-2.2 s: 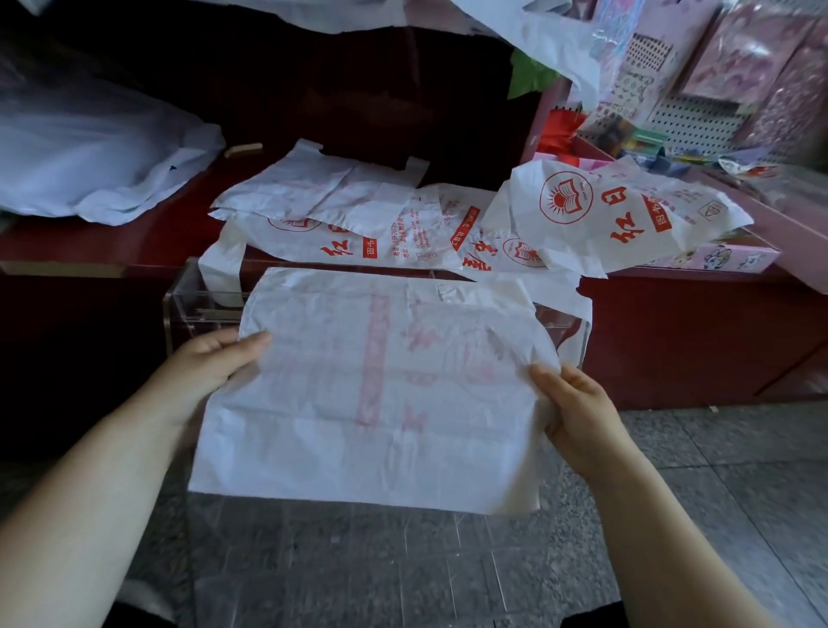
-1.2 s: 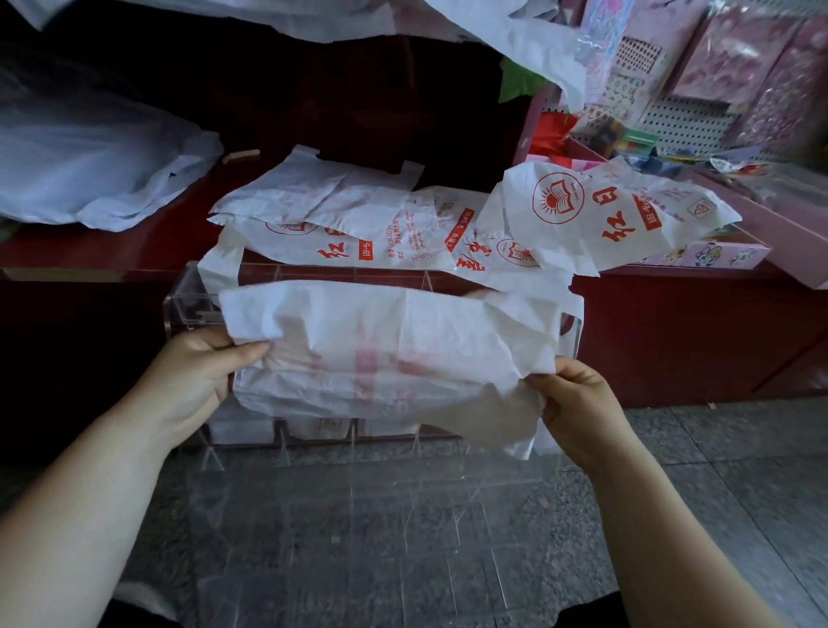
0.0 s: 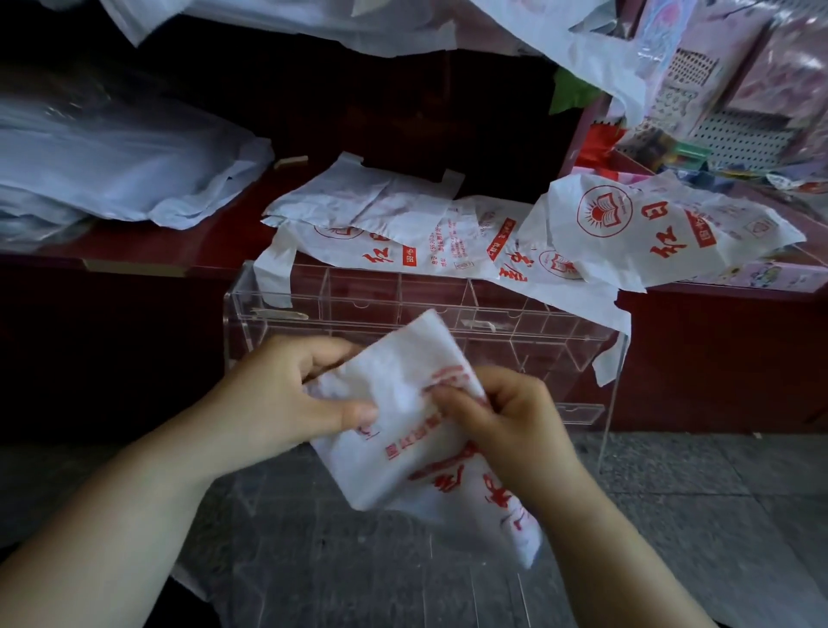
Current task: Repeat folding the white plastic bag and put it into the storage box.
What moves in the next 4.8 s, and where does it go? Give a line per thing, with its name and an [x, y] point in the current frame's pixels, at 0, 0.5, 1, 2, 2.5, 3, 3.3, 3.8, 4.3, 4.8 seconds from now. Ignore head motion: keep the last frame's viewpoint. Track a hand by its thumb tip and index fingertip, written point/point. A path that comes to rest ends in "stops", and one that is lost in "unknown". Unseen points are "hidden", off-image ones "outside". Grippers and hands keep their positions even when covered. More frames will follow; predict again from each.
white plastic bag with red print: [420, 434] [409, 482] [424, 468] [425, 425] [374, 376] [372, 359] [386, 368] [396, 398] [414, 399] [434, 393]
left hand: [400, 429]/[408, 380] [390, 388]/[398, 380] [397, 393]/[404, 377] [405, 371]/[411, 368] [339, 317]/[350, 320] [275, 294]/[287, 290] [277, 311]/[298, 310] [308, 337]/[311, 343] [314, 369]/[324, 359] [332, 389]/[343, 383]
right hand: [426, 387]/[433, 420] [461, 383]/[459, 397] [446, 401]/[456, 400] [459, 395]/[443, 401] [412, 450]/[410, 443] [466, 411]/[466, 412] [508, 404]/[502, 404] [526, 402]/[500, 397] [545, 378]/[544, 388] [536, 386]/[531, 387]

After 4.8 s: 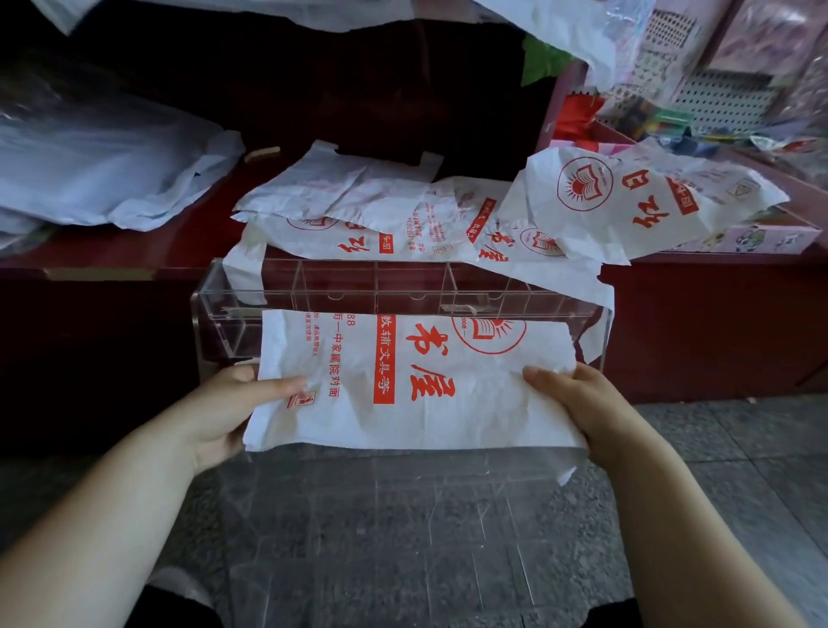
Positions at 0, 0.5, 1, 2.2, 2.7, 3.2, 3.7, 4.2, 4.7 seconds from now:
white plastic bag with red print: [414, 382] [405, 363] [415, 384] [369, 478] [392, 475] [379, 421] [309, 369] [313, 363] [308, 345]
left hand: [309, 384]/[320, 378] [272, 346]/[294, 352] [235, 365]/[266, 371] [374, 366]/[384, 368] [392, 369]/[400, 369] [390, 387]/[407, 387] [325, 324]/[329, 333] [366, 372]/[364, 365] [360, 374]/[363, 361]
right hand: [518, 367]/[513, 369] [524, 381]/[519, 384] [530, 372]/[519, 378] [360, 441]/[352, 443] [381, 411]/[370, 430] [360, 447]/[358, 455] [360, 482]/[348, 489] [359, 494]/[360, 502] [401, 455]/[399, 454]

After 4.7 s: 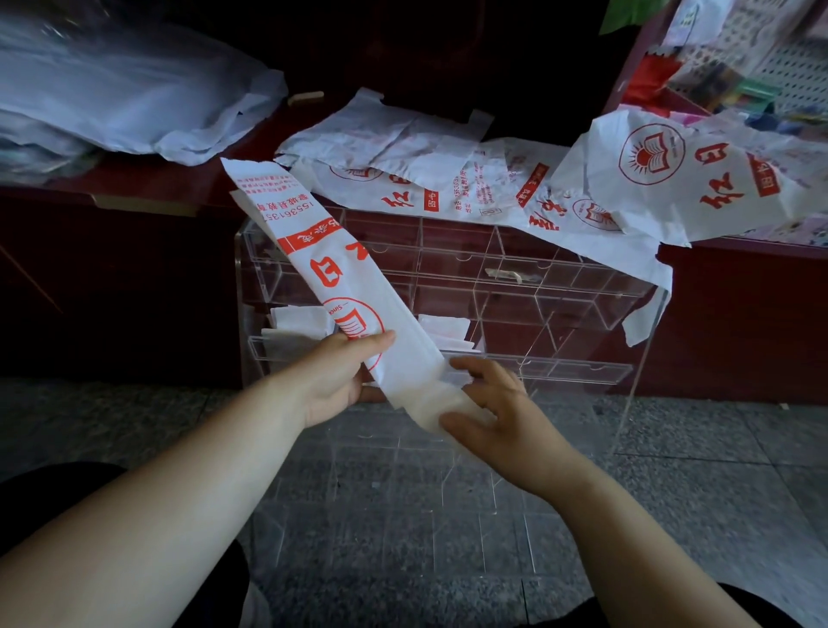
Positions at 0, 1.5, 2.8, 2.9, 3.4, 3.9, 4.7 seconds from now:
white plastic bag with red print: [349, 295] [377, 310] [387, 319] [388, 319] [371, 301] [401, 335] [451, 411]
left hand: [397, 331]/[402, 318] [424, 355]/[436, 360] [426, 404]/[440, 391] [429, 416]/[438, 400] [429, 385]/[430, 364] [419, 378]/[426, 371] [428, 466]/[424, 460]
right hand: [434, 415]/[433, 414] [458, 361]/[432, 389] [435, 371]/[432, 392] [437, 367]/[432, 397] [442, 377]/[429, 370] [451, 365]/[445, 362] [523, 318]/[520, 323]

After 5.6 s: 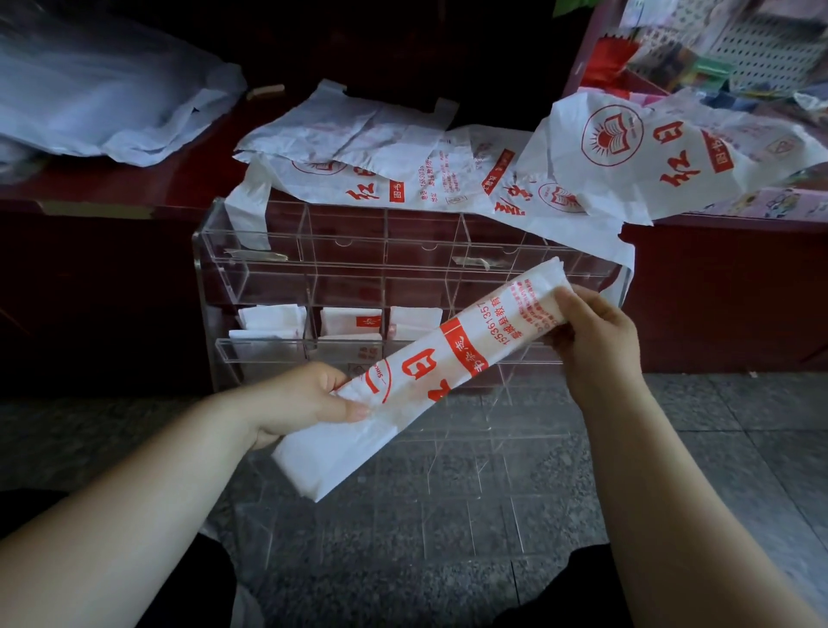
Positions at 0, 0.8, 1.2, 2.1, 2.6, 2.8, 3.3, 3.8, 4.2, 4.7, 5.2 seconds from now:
white plastic bag with red print: [424, 375] [425, 360] [360, 313] [357, 322] [387, 296] [393, 294] [399, 312] [402, 323] [359, 326] [358, 347] [386, 320]
left hand: [372, 415]/[368, 420] [418, 410]/[417, 408] [365, 359]/[375, 357] [355, 311]/[371, 313] [366, 327]/[384, 318] [379, 298]/[403, 316] [403, 354]/[408, 348] [406, 323]/[406, 323] [344, 268]/[367, 271] [305, 232]/[348, 238] [373, 307]/[390, 309]
right hand: [554, 288]/[546, 290] [443, 321]/[429, 317] [416, 318]/[429, 276] [362, 401]/[364, 384] [414, 347]/[412, 376] [415, 346]/[441, 379] [414, 325]/[434, 346] [421, 335]/[421, 343] [385, 362]/[388, 369] [382, 371]/[389, 381] [411, 344]/[419, 358]

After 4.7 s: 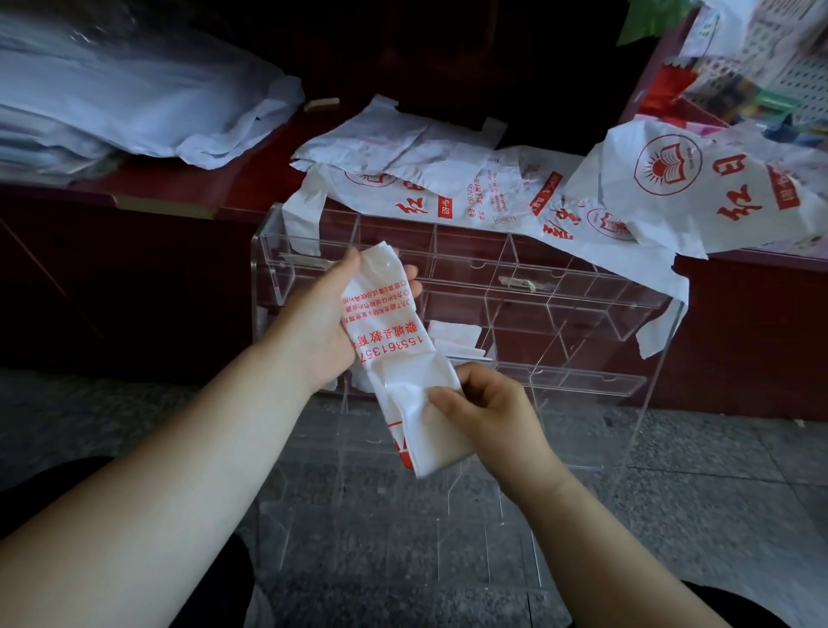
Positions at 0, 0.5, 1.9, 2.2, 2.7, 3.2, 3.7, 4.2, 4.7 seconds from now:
white plastic bag with red print: [404, 360] [433, 335] [480, 348] [513, 332] [498, 342] [498, 366] [474, 428] [464, 445] [430, 383]
left hand: [362, 243]/[404, 252] [420, 321]/[437, 324] [470, 383]/[465, 360] [447, 380]/[450, 382] [436, 345]/[443, 349] [448, 340]/[456, 354] [470, 430]/[469, 426] [474, 430]/[479, 435] [432, 361]/[446, 362]
right hand: [424, 386]/[433, 397] [455, 362]/[464, 377] [488, 342]/[485, 344] [528, 324]/[524, 326] [513, 333]/[508, 331] [497, 343]/[501, 337] [499, 335]/[496, 341] [522, 315]/[501, 307] [447, 388]/[435, 349]

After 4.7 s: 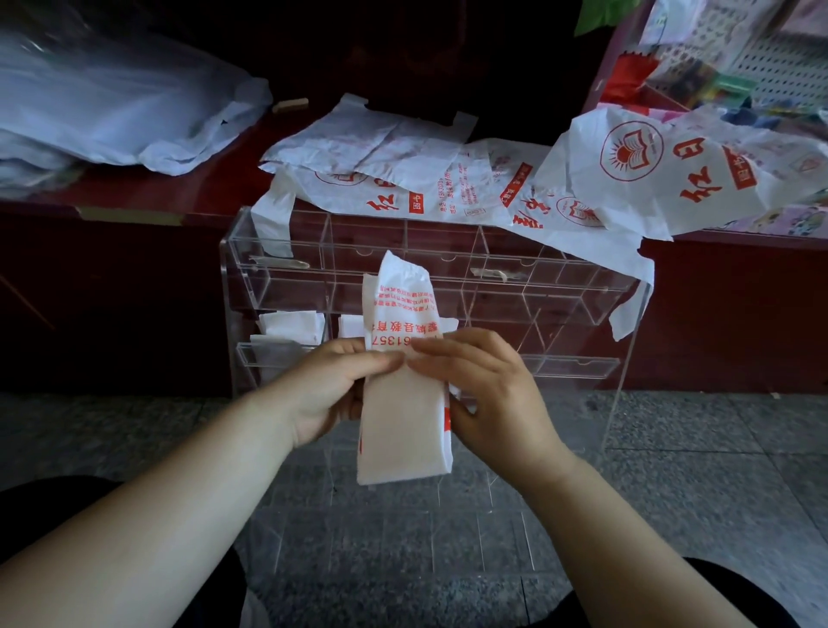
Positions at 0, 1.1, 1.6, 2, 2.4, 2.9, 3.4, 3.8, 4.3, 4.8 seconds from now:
white plastic bag with red print: [405, 375] [397, 335] [391, 345] [406, 358] [400, 375] [435, 357] [527, 305] [497, 360] stops
left hand: [407, 355]/[420, 354] [404, 334]/[407, 311] [369, 303]/[371, 307] [378, 315]/[379, 316] [406, 339]/[411, 324] [422, 319]/[423, 312] [420, 420]/[421, 346] [409, 459]/[418, 379] [404, 454]/[417, 379] [395, 447]/[402, 369]
right hand: [422, 380]/[407, 342] [417, 365]/[441, 340] [418, 364]/[406, 379] [420, 371]/[411, 362] [416, 374]/[411, 376] [466, 350]/[461, 348] [564, 288]/[544, 275] [503, 334]/[489, 334] [498, 343]/[485, 333] [582, 273]/[583, 246]

